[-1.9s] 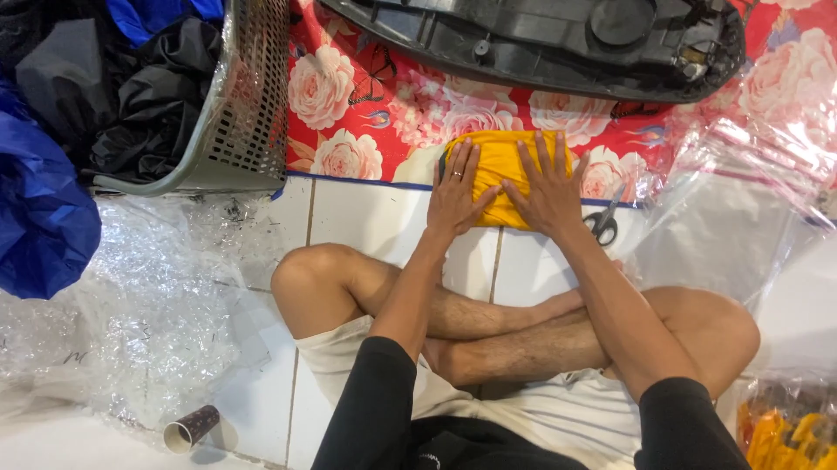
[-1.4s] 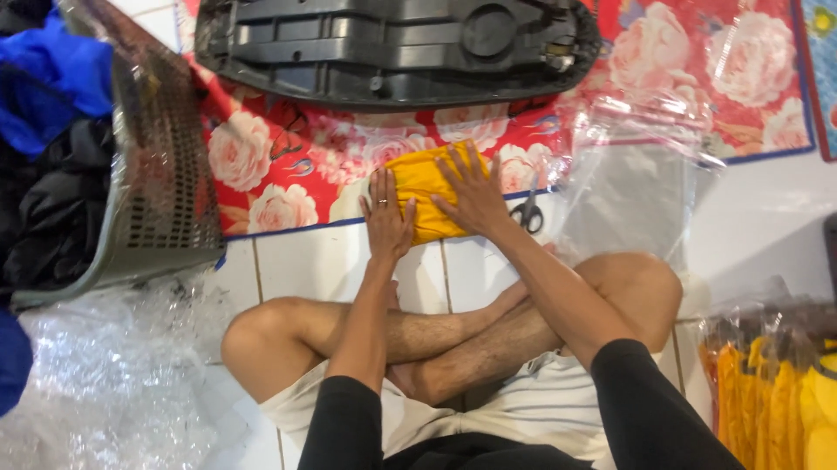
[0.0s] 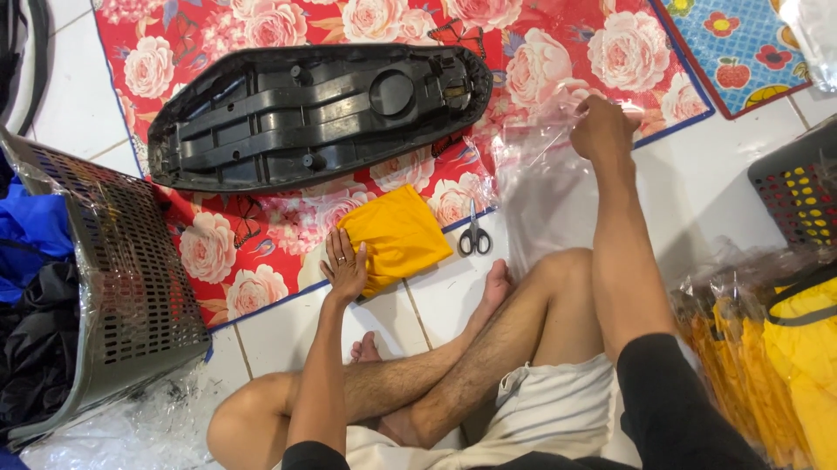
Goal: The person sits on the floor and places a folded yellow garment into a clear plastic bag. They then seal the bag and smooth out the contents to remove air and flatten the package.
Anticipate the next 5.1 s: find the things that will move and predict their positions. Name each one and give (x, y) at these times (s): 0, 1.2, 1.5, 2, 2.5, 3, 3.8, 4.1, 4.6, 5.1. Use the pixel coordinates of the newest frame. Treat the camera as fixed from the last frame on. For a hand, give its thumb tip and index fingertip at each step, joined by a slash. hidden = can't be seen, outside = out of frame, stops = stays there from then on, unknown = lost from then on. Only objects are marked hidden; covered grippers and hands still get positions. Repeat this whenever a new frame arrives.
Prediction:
clear plastic bag: (560, 170) (383, 220) (363, 229) (443, 159) (550, 107) (528, 82) (374, 177) (318, 233) (265, 293) (282, 256)
clear plastic bag: hidden (402, 217) (385, 225) (485, 215) (555, 197) (615, 199) stops
left hand: (363, 244)/(343, 228) (327, 244)/(339, 236) (337, 263)/(330, 257) (394, 216)/(407, 217) (506, 218)/(508, 221) (520, 206)/(514, 218) (333, 221)/(337, 224) (272, 271)/(256, 258) (229, 302)/(213, 291) (306, 295)/(288, 280)
right hand: (584, 128)/(577, 115) (435, 154)/(430, 147) (409, 200)/(383, 177) (509, 116)/(509, 87) (637, 69)/(671, 44) (568, 78)/(607, 39) (431, 164)/(435, 96) (366, 237)/(370, 191) (293, 302)/(299, 254) (326, 301)/(316, 270)

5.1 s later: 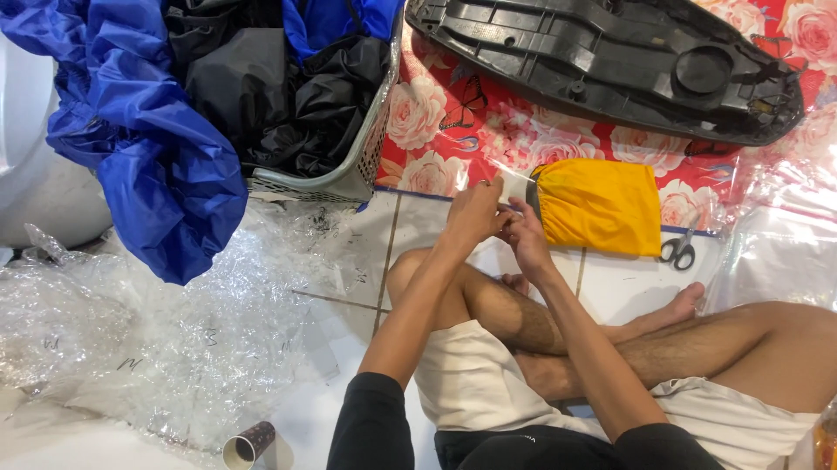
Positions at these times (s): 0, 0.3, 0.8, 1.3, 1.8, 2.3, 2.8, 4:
folded yellow garment: (595, 206) (595, 206) (595, 206) (595, 206) (602, 204) (633, 204) (648, 207) (616, 214)
clear plastic bag: (504, 167) (508, 161) (520, 155) (530, 163) (549, 156) stops
left hand: (507, 215)/(497, 192) (500, 196)/(507, 191) (494, 200)/(503, 189) (531, 214)/(531, 203) (552, 179)/(550, 156) (570, 207)/(564, 191) (605, 213)/(569, 209) (610, 273)/(592, 260)
right hand: (508, 230)/(512, 198) (510, 223)/(499, 194) (505, 214)/(495, 183) (555, 249)/(558, 250) (555, 227)/(560, 239) (600, 228)/(620, 228) (633, 243)/(634, 238) (675, 243)/(660, 242)

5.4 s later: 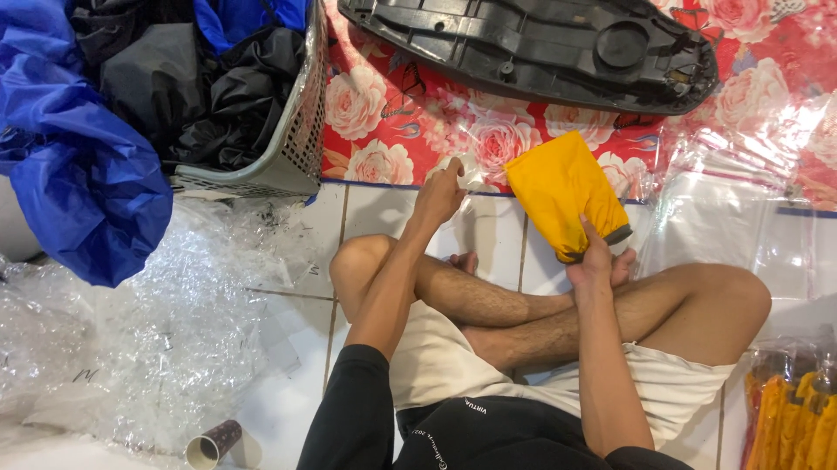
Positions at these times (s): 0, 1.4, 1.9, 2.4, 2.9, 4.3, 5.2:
folded yellow garment: (566, 196) (556, 189) (517, 226) (536, 209) (568, 180) (531, 214) (569, 202)
left hand: (460, 192)/(459, 176) (469, 194)/(482, 185) (450, 182)/(470, 166) (462, 203)/(478, 164) (480, 203)/(485, 176) (480, 189)/(490, 156) (487, 196)/(465, 179)
right hand: (582, 210)/(581, 212) (572, 225)/(570, 210) (542, 242)/(541, 228) (564, 222)/(553, 219) (579, 219)/(579, 203) (555, 237)/(562, 212) (580, 242)/(580, 228)

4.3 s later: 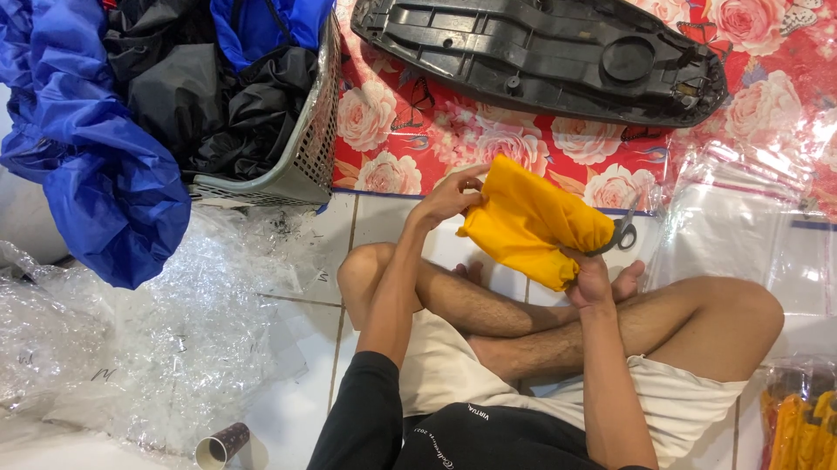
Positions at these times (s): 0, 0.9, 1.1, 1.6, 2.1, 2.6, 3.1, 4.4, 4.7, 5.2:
folded yellow garment: (535, 222) (574, 211) (569, 208) (563, 206) (540, 219) (550, 215) (530, 215) (524, 218) (524, 218) (511, 230)
left hand: (484, 197)/(494, 165) (492, 204)/(470, 188) (478, 214)/(471, 201) (478, 200)/(484, 195) (473, 188)/(482, 172) (484, 194)/(510, 177) (464, 197)/(460, 190) (480, 199)/(479, 185) (465, 190)/(466, 182) (487, 183)/(485, 182)
right hand: (559, 245)/(566, 220) (585, 250)/(585, 236) (581, 248)/(583, 235) (577, 244)/(578, 231) (559, 245)/(561, 226) (564, 246)/(566, 229) (542, 232)/(551, 218) (527, 234)/(543, 240) (535, 237)/(538, 234) (521, 250)/(518, 238)

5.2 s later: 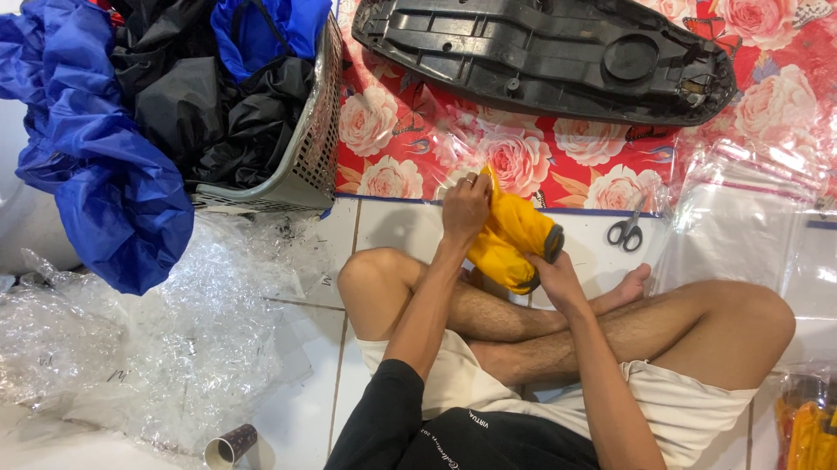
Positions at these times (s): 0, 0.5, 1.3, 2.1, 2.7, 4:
folded yellow garment: (513, 232) (518, 218) (517, 224) (536, 217) (530, 221) (563, 210)
clear plastic bag: (473, 151) (472, 133) (485, 128) (486, 145) (496, 155) (508, 160)
left hand: (489, 185)/(487, 184) (451, 174)/(463, 183) (512, 190)/(496, 178) (532, 212)/(516, 188) (504, 203)/(480, 189) (527, 236)/(527, 220)
right hand: (522, 253)/(520, 241) (537, 246)/(533, 230) (520, 252)/(520, 237) (527, 251)/(532, 226) (531, 241)/(533, 229) (576, 230)/(567, 220)

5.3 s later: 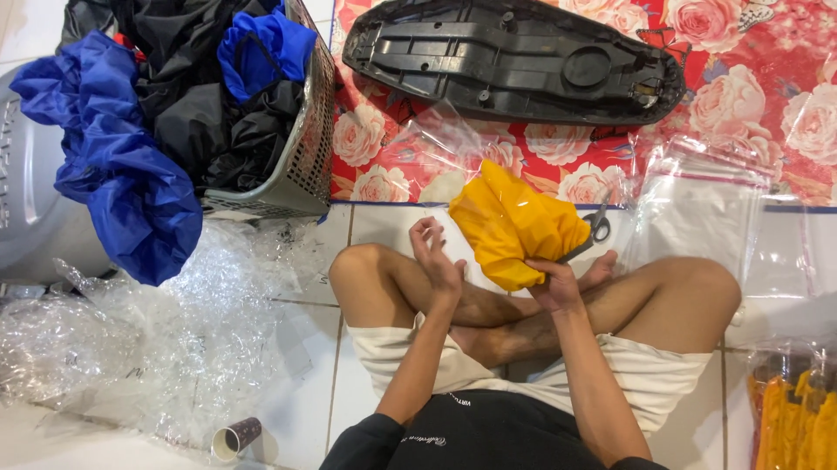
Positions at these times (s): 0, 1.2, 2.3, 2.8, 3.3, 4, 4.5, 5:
folded yellow garment: (518, 226) (494, 293) (518, 269) (536, 268) (535, 275) (519, 266) (530, 272) (529, 268)
clear plastic bag: (460, 170) (446, 243) (476, 229) (524, 219) (535, 216) (510, 204) (511, 193) (508, 206)
left hand: (435, 226)/(430, 221) (448, 259)/(481, 255) (450, 250)/(470, 250) (517, 270)/(518, 258) (512, 270)/(516, 261) (535, 284)/(538, 277) (494, 236)/(478, 230) (530, 279)/(514, 266)
right hand: (527, 263)/(524, 234) (509, 331)/(495, 314) (523, 303)/(509, 291) (516, 302)/(521, 278) (511, 308)/(530, 271) (525, 294)/(529, 281) (553, 292)/(539, 275) (537, 288)/(547, 268)

